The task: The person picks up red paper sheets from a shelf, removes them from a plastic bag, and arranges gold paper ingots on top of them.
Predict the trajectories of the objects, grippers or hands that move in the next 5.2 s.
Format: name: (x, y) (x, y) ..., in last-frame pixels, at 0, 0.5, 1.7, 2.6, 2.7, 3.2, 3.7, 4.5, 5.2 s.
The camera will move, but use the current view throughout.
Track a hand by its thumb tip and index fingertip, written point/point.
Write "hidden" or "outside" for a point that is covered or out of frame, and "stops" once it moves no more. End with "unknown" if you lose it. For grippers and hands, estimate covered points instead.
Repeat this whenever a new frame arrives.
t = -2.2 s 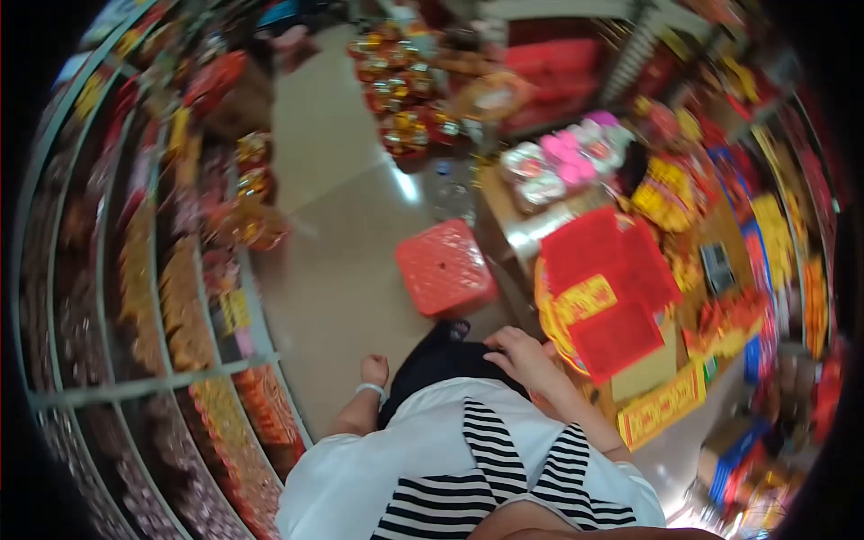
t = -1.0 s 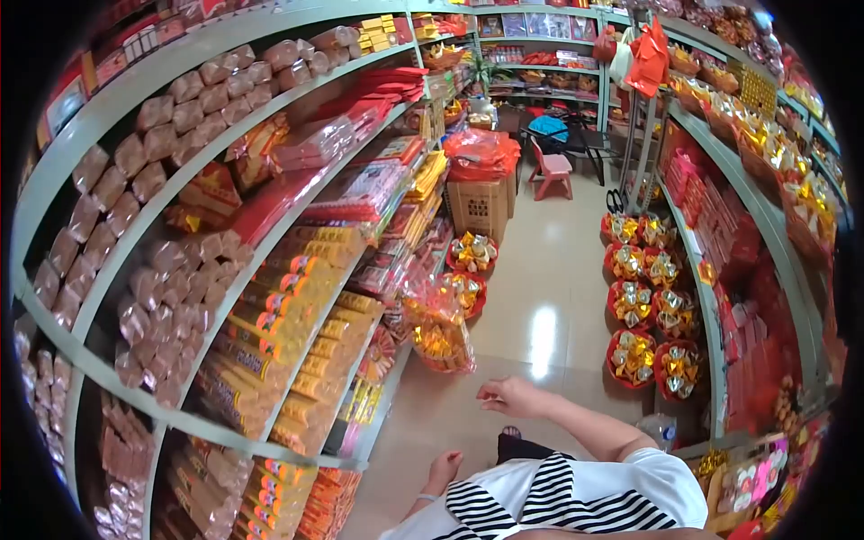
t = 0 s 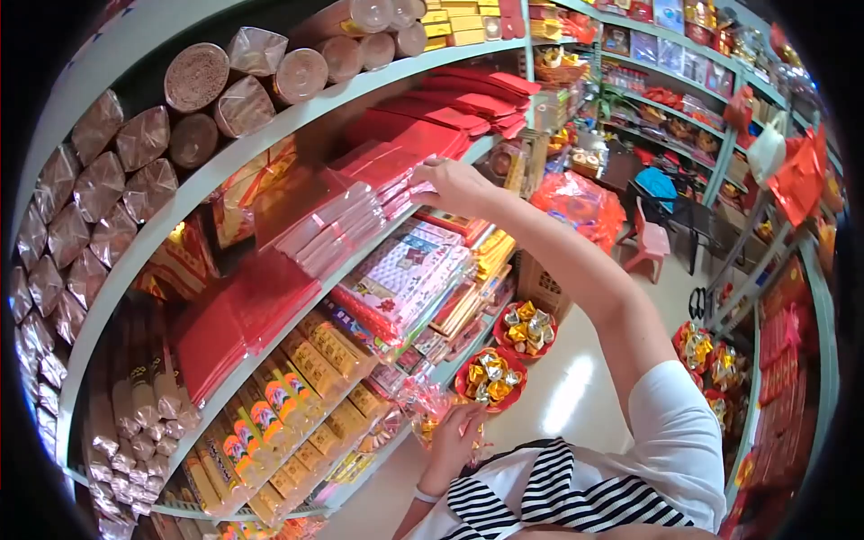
bundle of red paper packs: (382, 167) (363, 169) (536, 392) (583, 374) (587, 371) (533, 407) (577, 353) (505, 148) (423, 144)
red plastic string: hidden hidden (556, 383) (565, 351) (567, 348) (570, 372) (562, 347) (546, 301) (545, 353)
left hand: (480, 421)/(477, 409) (487, 388)/(479, 381) (569, 396)/(551, 396) (600, 397)/(582, 381) (598, 393)/(582, 378) (543, 448)/(517, 445) (552, 387)/(541, 381) (576, 346)/(576, 336) (565, 368)/(568, 359)
right hand: (420, 202)/(422, 188) (391, 169)/(386, 159) (578, 379)/(564, 378) (572, 334)/(554, 337) (574, 330)/(558, 336) (576, 345)/(576, 353) (571, 317)/(543, 318) (450, 129)/(440, 135) (380, 134)/(382, 144)

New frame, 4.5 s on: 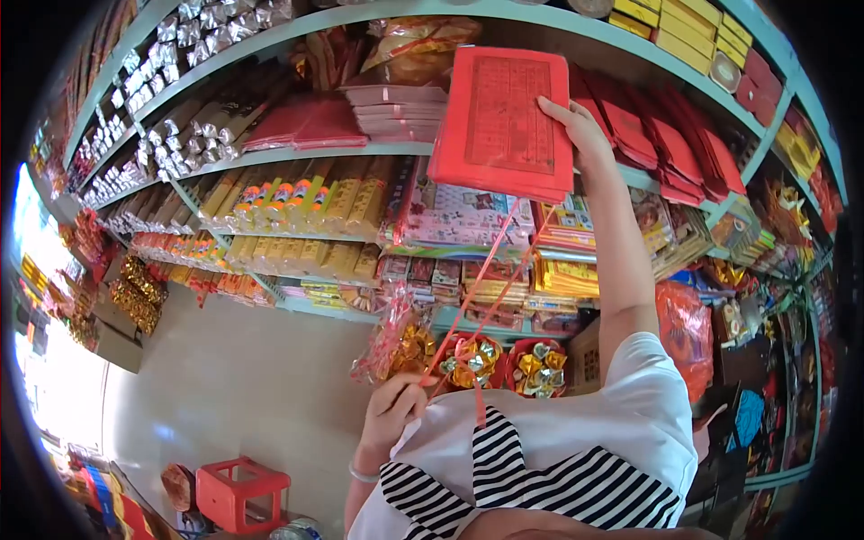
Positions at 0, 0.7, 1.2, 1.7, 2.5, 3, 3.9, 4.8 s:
bundle of red paper packs: (505, 124) (500, 92) (503, 111) stops
red plastic string: (456, 331) (400, 357) (406, 353) (403, 352) (400, 356) (392, 356) (398, 371) (335, 401)
left hand: (416, 388)/(431, 384) (392, 386)/(403, 386) (400, 377)/(411, 375) (399, 378)/(410, 374) (399, 384)/(409, 383) (394, 383)/(404, 377) (395, 388)/(406, 384) (325, 420)/(296, 407)
right hand: (552, 99)/(546, 101) (530, 74)/(529, 86) (502, 83)/(512, 71) (456, 102)/(451, 76) (440, 85)/(440, 76) (355, 90)/(345, 76) (329, 152)/(320, 130) (360, 378)/(366, 382)

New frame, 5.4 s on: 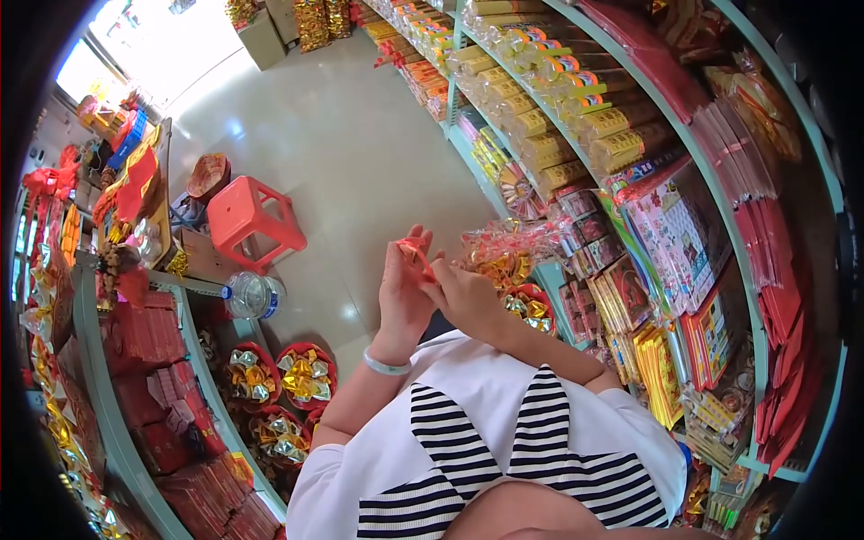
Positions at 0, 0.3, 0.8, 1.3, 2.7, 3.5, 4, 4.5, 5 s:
red plastic string: (416, 256) (402, 256) (440, 279) (448, 273) (436, 268) (422, 262) (439, 263) (442, 249) (454, 254)
left hand: (399, 243)/(417, 234) (387, 250)/(408, 249) (441, 262)/(456, 275) (441, 279)/(456, 277) (423, 285)/(410, 272) (418, 280)/(423, 270) (431, 281)/(435, 273) (435, 278)/(438, 269) (440, 279)/(437, 273)
right hand: (429, 284)/(436, 272) (427, 285)/(433, 276) (449, 266)/(454, 260) (454, 265)/(459, 259) (447, 293)/(447, 289) (439, 289)/(436, 283) (447, 285)/(440, 275) (454, 280)/(444, 269) (455, 278)/(448, 270)

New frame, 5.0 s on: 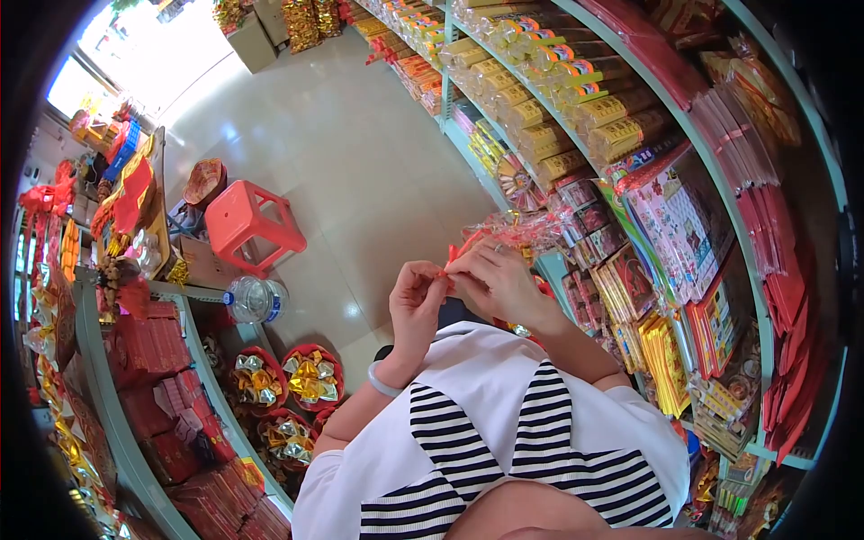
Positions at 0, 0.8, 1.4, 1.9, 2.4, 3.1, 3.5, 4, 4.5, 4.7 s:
red plastic string: (456, 254) (473, 285) (492, 267) (438, 243) hidden hidden hidden hidden hidden hidden
red printed paper sheets: hidden hidden hidden hidden hidden (792, 194) (799, 214) (752, 241) (667, 226) (633, 194)
clear plastic bag: hidden hidden hidden hidden hidden (792, 194) (799, 214) (758, 233) (668, 230) (636, 201)
left hand: (443, 279)/(440, 273) (465, 291)/(463, 283) (490, 283)/(483, 252) (426, 258)/(429, 246) (167, 222)/(177, 217) (377, 213)/(379, 212) (451, 184)/(454, 186) (694, 182)/(699, 205) (611, 217)/(616, 215) (589, 198)/(592, 197)
right hand: (459, 277)/(451, 270) (482, 280)/(478, 275) (502, 248)/(498, 243) (436, 226)/(429, 225) (357, 220)/(357, 220) (668, 186)/(681, 185) (780, 234)/(787, 233) (693, 281)/(697, 275) (681, 246)/(696, 241) (650, 223)/(660, 217)

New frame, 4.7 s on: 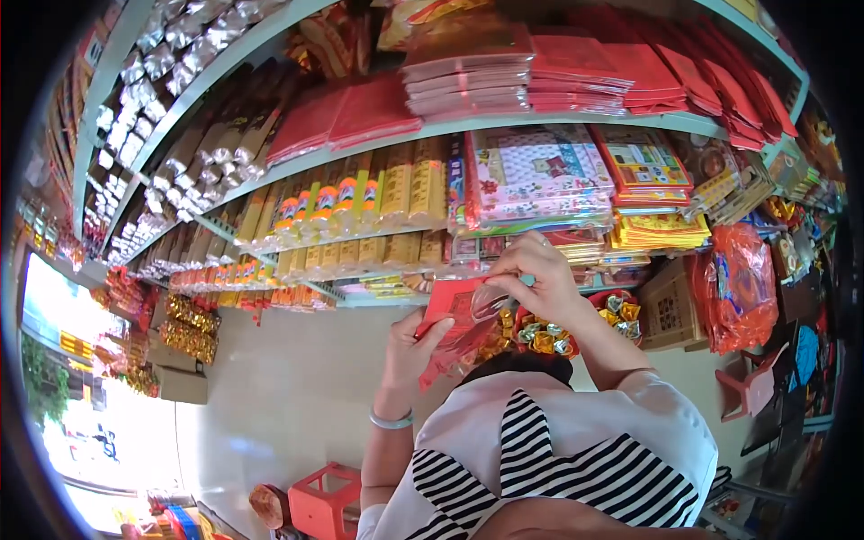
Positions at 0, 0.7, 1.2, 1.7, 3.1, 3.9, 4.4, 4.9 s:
red printed paper sheets: (452, 319) (414, 338) (481, 298) (636, 234) (220, 473) outside outside outside
clear plastic bag: (460, 319) (416, 342) (481, 308) (461, 278) (264, 535) outside outside outside
left hand: (447, 322)/(449, 316) (409, 345)/(408, 342) (453, 329)/(446, 332) (423, 304)/(429, 299) (288, 535)/(289, 531) outside outside (225, 530)/outside
right hand: (496, 285)/(495, 270) (453, 309)/(453, 299) (530, 258)/(532, 251) (702, 216)/(701, 213) (206, 441)/(206, 442) outside outside (205, 539)/(206, 539)

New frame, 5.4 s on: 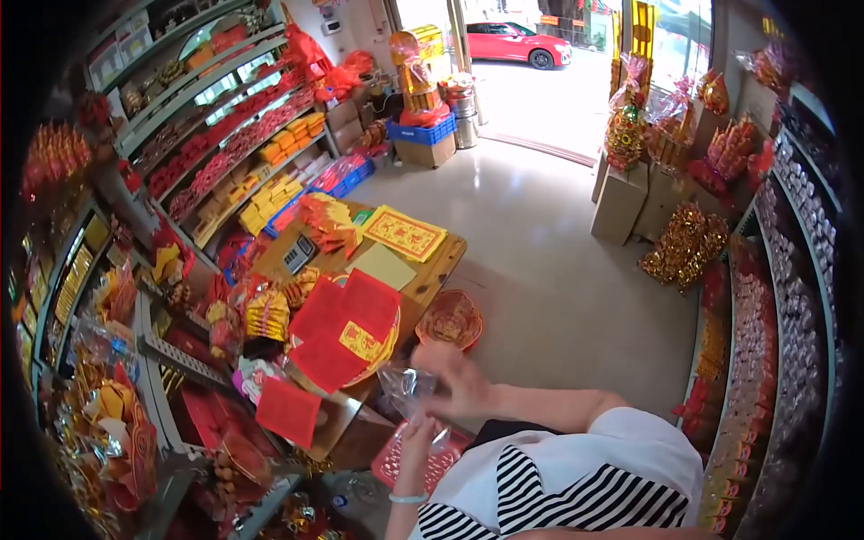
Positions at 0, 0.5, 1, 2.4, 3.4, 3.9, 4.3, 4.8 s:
clear plastic bag: (408, 391) (451, 422) (434, 425) (445, 428) (440, 422) (441, 431) (437, 418) (443, 424)
left hand: (435, 421)/(431, 407) (441, 442)/(446, 430) (423, 419)/(420, 404) (444, 432)/(447, 418) (445, 426)/(437, 414) (447, 428)/(443, 415) (441, 418)/(439, 405) (436, 423)/(443, 411)
right hand: (423, 403)/(410, 372) (466, 412)/(458, 405) (452, 442)/(438, 436) (458, 419)/(455, 411) (454, 428)/(456, 418) (453, 422)/(451, 418) (451, 411)/(448, 408) (446, 414)/(443, 411)

